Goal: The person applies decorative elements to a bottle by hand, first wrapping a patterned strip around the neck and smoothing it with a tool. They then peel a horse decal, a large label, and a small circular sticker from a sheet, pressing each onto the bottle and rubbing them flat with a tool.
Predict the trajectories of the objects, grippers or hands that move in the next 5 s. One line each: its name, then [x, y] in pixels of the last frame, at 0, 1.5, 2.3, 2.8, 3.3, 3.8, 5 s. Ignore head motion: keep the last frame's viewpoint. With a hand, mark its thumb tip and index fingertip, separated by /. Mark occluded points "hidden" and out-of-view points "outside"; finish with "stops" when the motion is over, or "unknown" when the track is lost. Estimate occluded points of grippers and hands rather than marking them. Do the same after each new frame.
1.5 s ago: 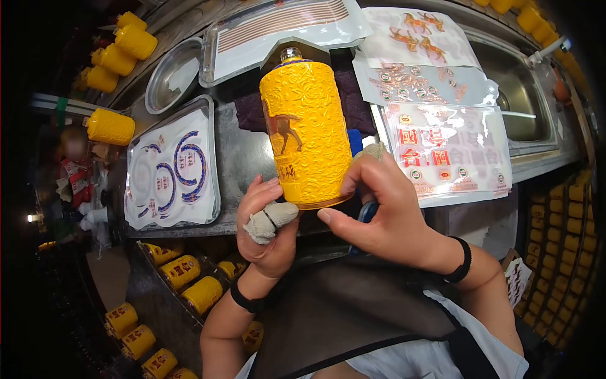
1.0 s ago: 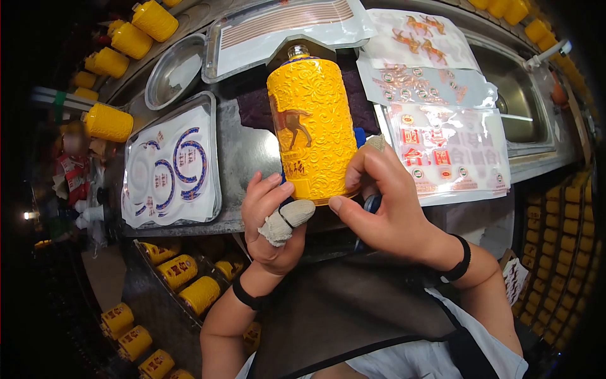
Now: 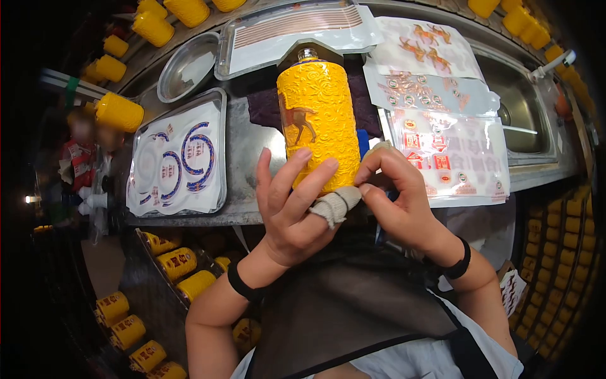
red character label decal: [440, 152] [440, 152] [440, 152] [441, 152] [440, 154] [442, 150] [442, 134]
dark blue scraper: [388, 199] [394, 210] [463, 184] [463, 170] [489, 187] [477, 179] [485, 144]
left hand: [333, 201]/[337, 197] [319, 194]/[283, 147] stops
right hand: [367, 189]/[366, 178] [376, 202]/[365, 195] [451, 147]/[451, 141] [447, 142]/[443, 129] [483, 158]/[484, 149] [453, 164]/[469, 156] [467, 122]/[471, 115]

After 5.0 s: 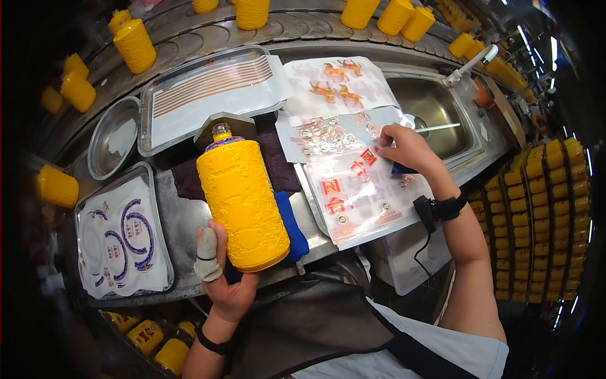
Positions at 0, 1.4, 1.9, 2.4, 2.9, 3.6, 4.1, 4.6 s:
yellow embossed bottle: [242, 204] [237, 210] [235, 206] [235, 207] [230, 206] [227, 204] [226, 201] [221, 201]
red character label decal: [360, 169] [242, 218] [244, 197] stops
dark blue scraper: [402, 169] [295, 240] [274, 194] [269, 190] hidden hidden hidden hidden
left hand: [255, 260]/[218, 229] [260, 265]/[202, 222] [235, 215]/[197, 181] [230, 210]/[199, 178] [231, 216]/[199, 181] stops
right hand: [382, 153]/[385, 145] [239, 201]/[241, 185] [223, 160]/[230, 146] [224, 152]/[229, 138] [253, 223]/[221, 166] [249, 219]/[220, 165] [244, 206]/[241, 131] [243, 209]/[217, 164]

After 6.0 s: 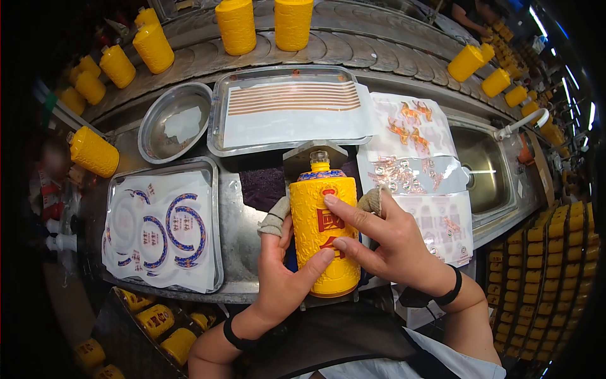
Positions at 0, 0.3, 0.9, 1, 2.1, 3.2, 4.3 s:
right hand: [343, 247]/[334, 203] [340, 247]/[331, 198] [352, 217]/[354, 179] [353, 201]/[355, 180] [348, 211]/[353, 179] [347, 250]/[360, 189] [351, 246]/[359, 188]

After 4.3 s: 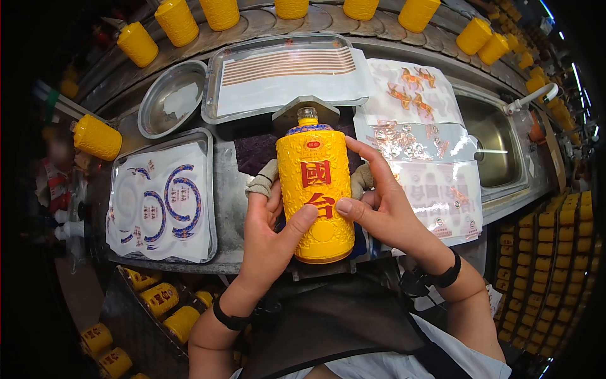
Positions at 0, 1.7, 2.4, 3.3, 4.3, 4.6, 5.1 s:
right hand: [339, 205]/[350, 145] [342, 187]/[348, 141] [347, 206]/[351, 147] [342, 193]/[349, 147] [346, 206]/[351, 148] [342, 197]/[349, 148] [386, 162]/[371, 151]

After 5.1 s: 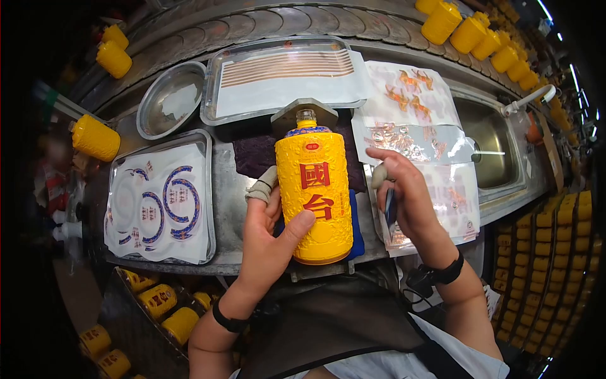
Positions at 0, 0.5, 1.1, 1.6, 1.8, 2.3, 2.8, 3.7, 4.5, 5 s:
dark blue scraper: [390, 207] [352, 203] [349, 116] [310, 224] [311, 204] [325, 205] [359, 201] [379, 231] [351, 217] [351, 216]
left hand: [311, 212]/[283, 170] [312, 221]/[284, 174] [313, 222]/[283, 171] [293, 215]/[274, 174] [293, 214]/[281, 175] [301, 209]/[283, 169] [309, 211]/[286, 171] [340, 246]/[345, 215] [308, 212]/[306, 178] [284, 197]/[284, 167]
right hand: [385, 163]/[369, 152] [346, 216]/[350, 188] [341, 120]/[334, 95] [336, 244]/[315, 243] [340, 218]/[319, 208] [347, 226]/[332, 218] [357, 202]/[367, 181] [379, 236]/[377, 210] [345, 219]/[354, 199] [345, 217]/[354, 194]

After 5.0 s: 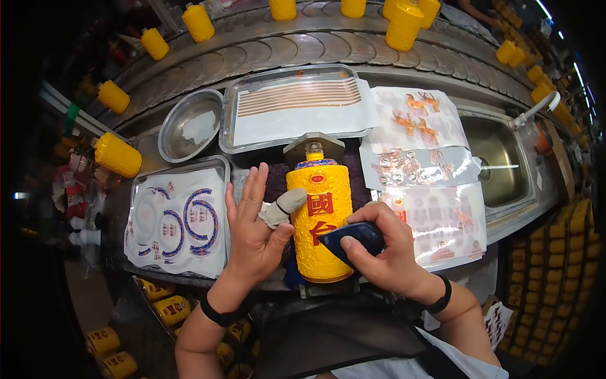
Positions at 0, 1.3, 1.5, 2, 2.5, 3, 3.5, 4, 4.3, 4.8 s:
dark blue scraper: [351, 241] [349, 240] [348, 240] [351, 239] [351, 239] [351, 243] [350, 245] [371, 254] [381, 249] [388, 246]
left hand: [292, 223]/[294, 196] [319, 175]/[304, 155] [316, 178]/[303, 156] [313, 177]/[302, 153] [313, 218]/[306, 188] [324, 200]/[321, 177] [313, 212]/[314, 185] [314, 235]/[316, 208] [320, 243]/[325, 217] [335, 241]/[337, 217]
right hand: [346, 241]/[355, 221] [343, 242]/[349, 221] [342, 244]/[348, 223] [345, 242]/[349, 220] [344, 241]/[350, 220] [346, 241]/[352, 222] [347, 241]/[353, 221] [369, 253]/[375, 231] [379, 245]/[387, 226] [387, 238]/[397, 220]

